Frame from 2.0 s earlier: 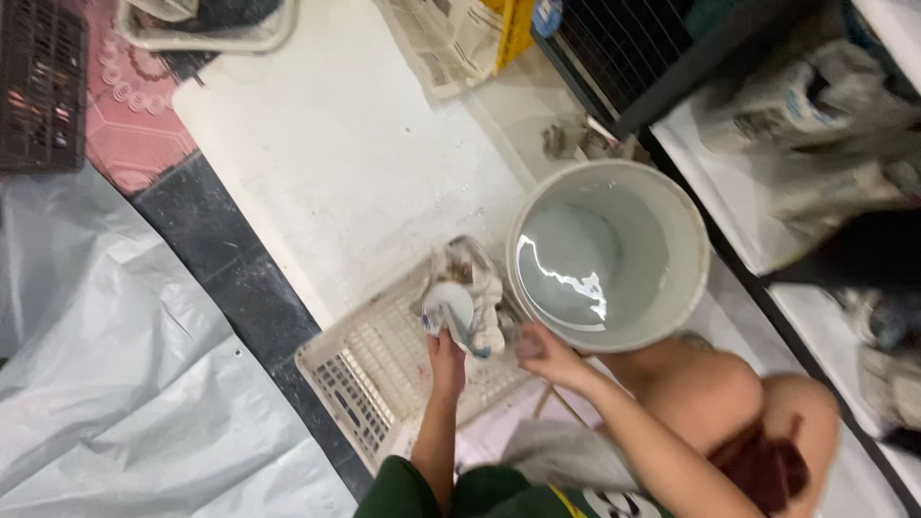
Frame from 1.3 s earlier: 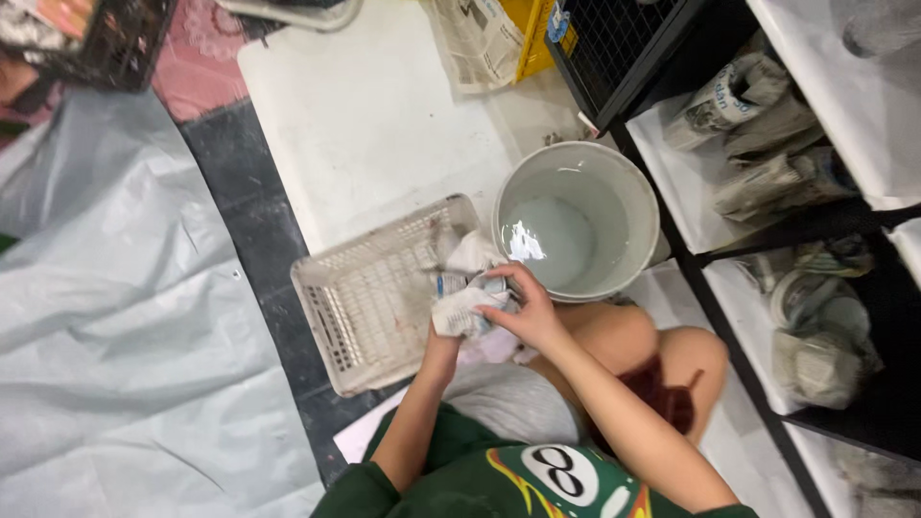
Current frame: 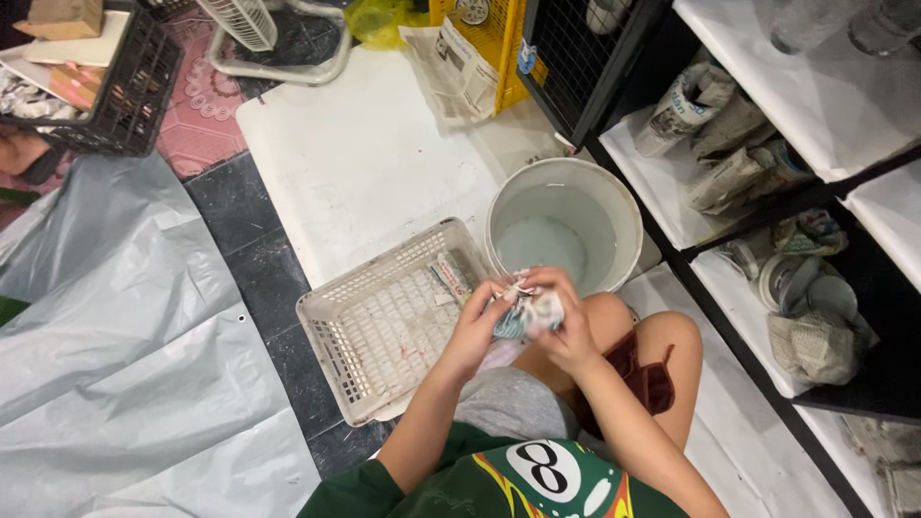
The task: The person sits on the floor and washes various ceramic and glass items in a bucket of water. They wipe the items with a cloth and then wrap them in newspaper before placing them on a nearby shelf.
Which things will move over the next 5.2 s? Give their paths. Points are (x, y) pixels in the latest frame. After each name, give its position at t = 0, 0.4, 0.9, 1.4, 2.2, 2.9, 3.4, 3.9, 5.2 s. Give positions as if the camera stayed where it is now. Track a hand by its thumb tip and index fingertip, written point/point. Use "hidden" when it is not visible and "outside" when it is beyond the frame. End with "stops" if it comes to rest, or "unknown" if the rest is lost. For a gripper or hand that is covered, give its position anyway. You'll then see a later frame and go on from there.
small bowl wrapped in newspaper: (524, 308) (555, 297) (527, 285) (541, 279) (544, 282) (558, 273) (541, 272) (511, 263) (472, 306)
left hand: (510, 295)/(511, 303) (553, 334)/(541, 306) (500, 262)/(500, 271) (515, 254)/(520, 272) (523, 274)/(539, 269) (544, 269)/(544, 238) (536, 256)/(522, 246) (481, 252)/(483, 234) (478, 308)/(461, 296)
right hand: (525, 327)/(528, 291) (573, 274)/(560, 258) (563, 271)/(546, 280) (577, 247)/(549, 270) (556, 295)/(561, 268) (586, 289)/(573, 248) (553, 273)/(564, 243) (548, 284)/(536, 257) (532, 284)/(522, 281)

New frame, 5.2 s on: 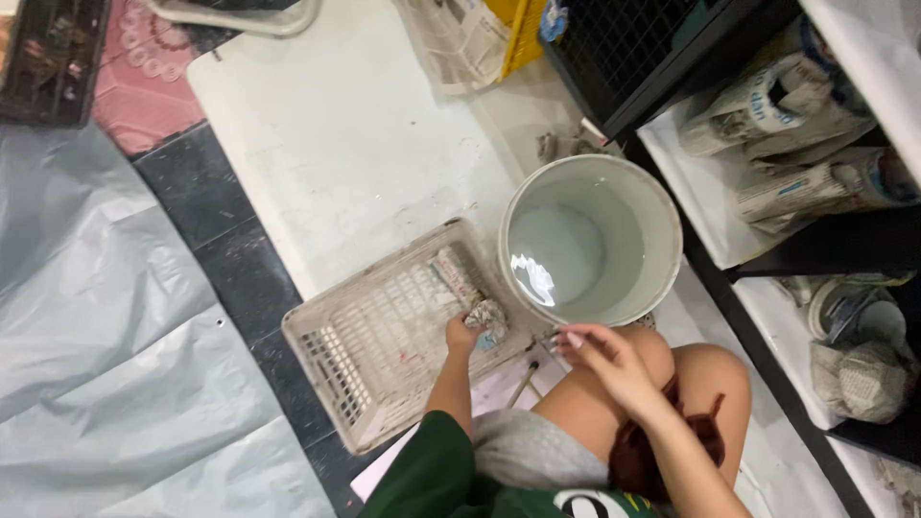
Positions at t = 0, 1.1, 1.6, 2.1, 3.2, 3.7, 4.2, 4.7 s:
small bowl wrapped in newspaper: (486, 322) (506, 334) (500, 339) stops
drinking glass with blue print: hidden hidden outside outside outside (894, 403) (716, 311) (585, 262)
left hand: (492, 320)/(472, 305) (501, 344)/(498, 313) (518, 322)/(510, 295) (832, 373)/(856, 363) outside outside (745, 314)/(742, 282) (571, 273)/(572, 262)
right hand: (577, 339)/(561, 329) (648, 354)/(623, 343) (835, 435)/(806, 409) outside outside outside (744, 374)/(748, 312) (595, 292)/(621, 251)

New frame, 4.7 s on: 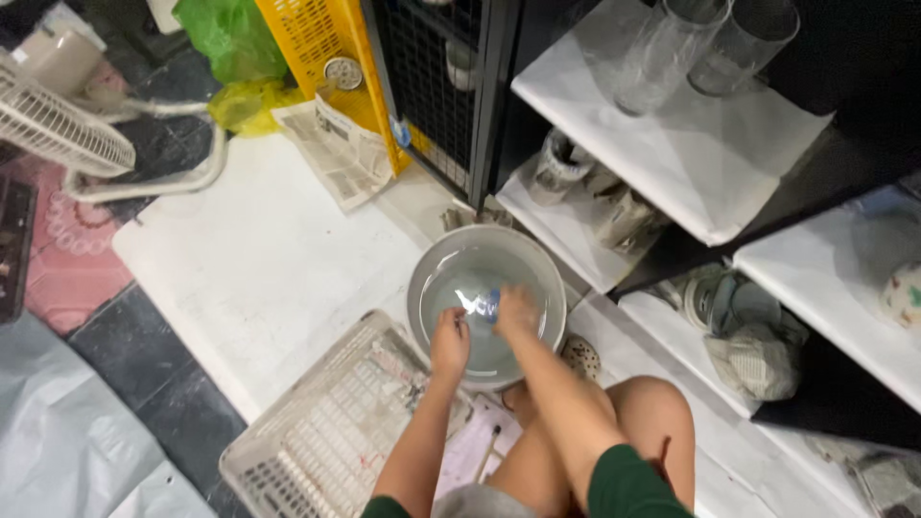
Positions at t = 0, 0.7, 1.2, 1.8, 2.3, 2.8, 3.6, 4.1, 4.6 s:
drinking glass with blue print: (489, 307) (477, 327) (485, 312) (454, 299) (477, 292) (455, 303) (503, 322) (661, 372) (738, 431)
maroon cloth: (581, 487) (581, 487) (581, 487) (581, 487) (581, 487) (581, 487) (581, 487) (584, 502) (612, 401)
left hand: (461, 323)/(460, 314) (467, 308)/(466, 314) (464, 289)/(477, 300) (465, 294)/(462, 296) (455, 285)/(464, 284) (450, 286)/(458, 288) (485, 297)/(490, 300) (598, 504)/(582, 468) (627, 400)/(618, 387)
right hand: (495, 333)/(507, 290) (467, 343)/(481, 321) (496, 305)/(506, 297) (500, 313)/(505, 316) (492, 291)/(495, 277) (498, 276)/(481, 278) (534, 331)/(511, 320) (693, 421)/(681, 353) (803, 517)/(775, 413)

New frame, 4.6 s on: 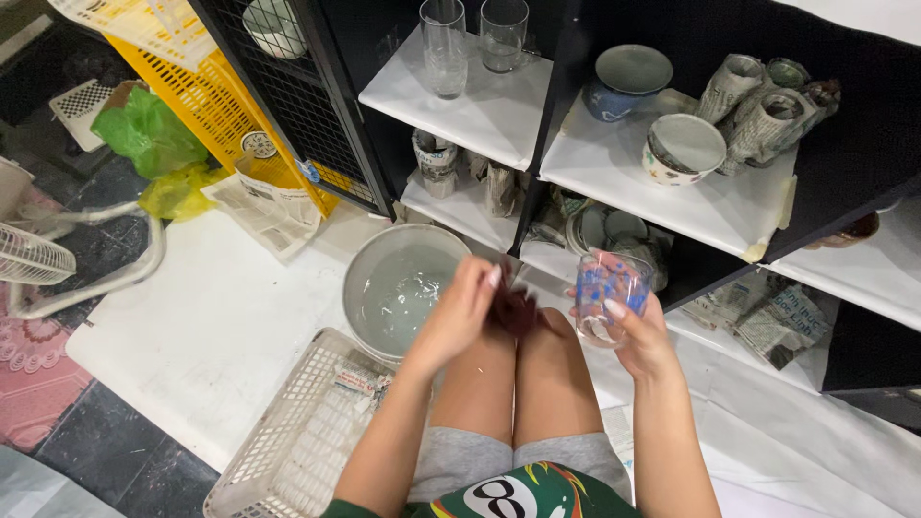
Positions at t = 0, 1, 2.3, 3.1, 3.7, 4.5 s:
drinking glass with blue print: (609, 298) (498, 312) hidden (526, 274) (530, 275) (499, 290)
maroon cloth: (511, 305) (530, 190) (510, 302) (532, 295) (540, 295) (503, 334)
left hand: (493, 278)/(490, 275) (548, 201)/(533, 185) (461, 269)/(476, 240) (520, 313)/(481, 276) (511, 305)/(500, 272) (452, 274)/(504, 242)
right hand: (612, 305)/(598, 257) (481, 327)/(491, 276) (598, 281)/(578, 259) (556, 289)/(553, 277) (569, 302)/(562, 270) (542, 322)/(545, 296)

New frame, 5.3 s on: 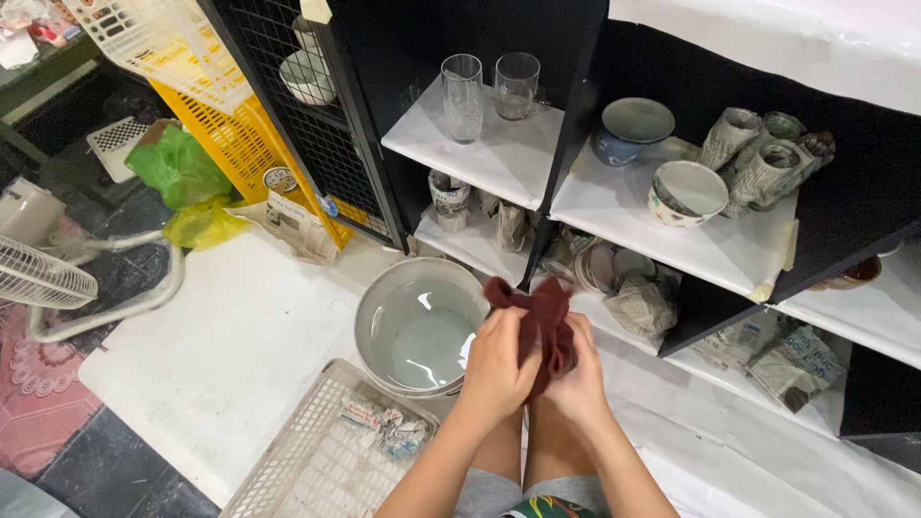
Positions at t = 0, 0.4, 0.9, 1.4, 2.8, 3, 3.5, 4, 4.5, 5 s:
drinking glass with blue print: (535, 348) (548, 360) (563, 335) (553, 375) (553, 353) (526, 355) (532, 349) (557, 348) (542, 344) (492, 347)
maroon cloth: (537, 324) (516, 342) (524, 335) (530, 380) (524, 430) (524, 430) (524, 430) (524, 430) (524, 430) (514, 428)
left hand: (535, 333)/(526, 313) (572, 377)/(546, 361) (552, 328)/(559, 344) (533, 335)/(542, 352) (535, 351)/(544, 327) (496, 339)/(519, 323) (526, 341)/(542, 331) (559, 340)/(567, 338) (539, 335)/(551, 333) (485, 338)/(499, 328)
right hand: (531, 363)/(557, 310) (542, 366)/(539, 319) (557, 351)/(545, 315) (554, 406)/(535, 342) (553, 365)/(573, 317) (554, 359)/(563, 311) (696, 387)/(694, 374) (797, 387)/(781, 390) (696, 386)/(695, 378) (514, 426)/(525, 405)

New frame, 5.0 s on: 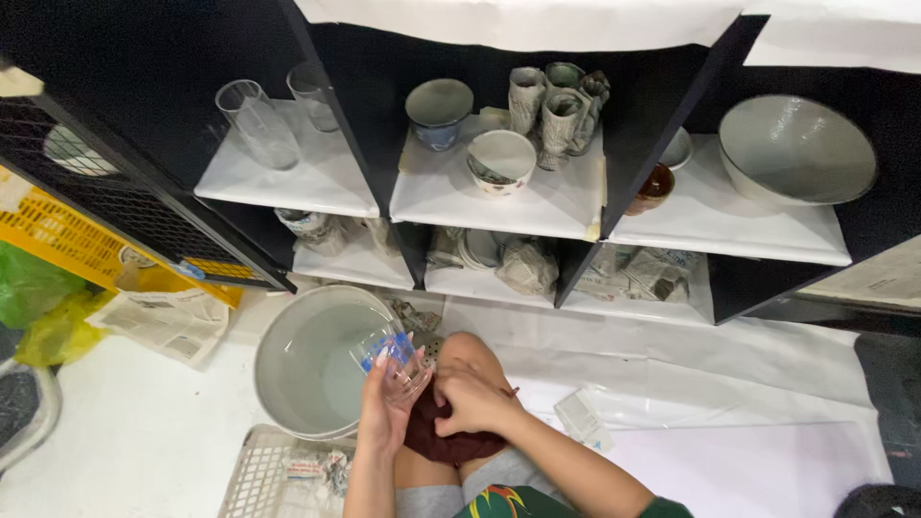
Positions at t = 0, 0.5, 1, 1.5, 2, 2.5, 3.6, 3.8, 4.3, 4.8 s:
drinking glass with blue print: (393, 363) (425, 347) (463, 352) (485, 350) (495, 347) (486, 352) (480, 355) (482, 353) (479, 354) (471, 354)
maroon cloth: (449, 427) (674, 307) (709, 217) (713, 225) stops
folded newspaper sheet with dark picture: (655, 276) (655, 276) (655, 276) (655, 276) (659, 277) (664, 280) (642, 270) (652, 270) (632, 270) (662, 283)
left hand: (380, 359)/(397, 341) (418, 345)/(431, 328) (461, 349)/(467, 330) (480, 343)/(493, 334) (494, 341)/(507, 338) (485, 345)/(488, 337) (479, 348)/(479, 338) (479, 348)/(482, 341) (475, 347)/(483, 340) (468, 345)/(475, 338)
right hand: (440, 428)/(446, 404) (739, 280)/(764, 275) (695, 222)/(720, 202) (705, 293)/(722, 292) (648, 269)/(663, 288) (704, 276)/(740, 277) (674, 265)/(698, 260) (690, 267)/(700, 267) (659, 265)/(654, 265) (709, 271)/(719, 272)

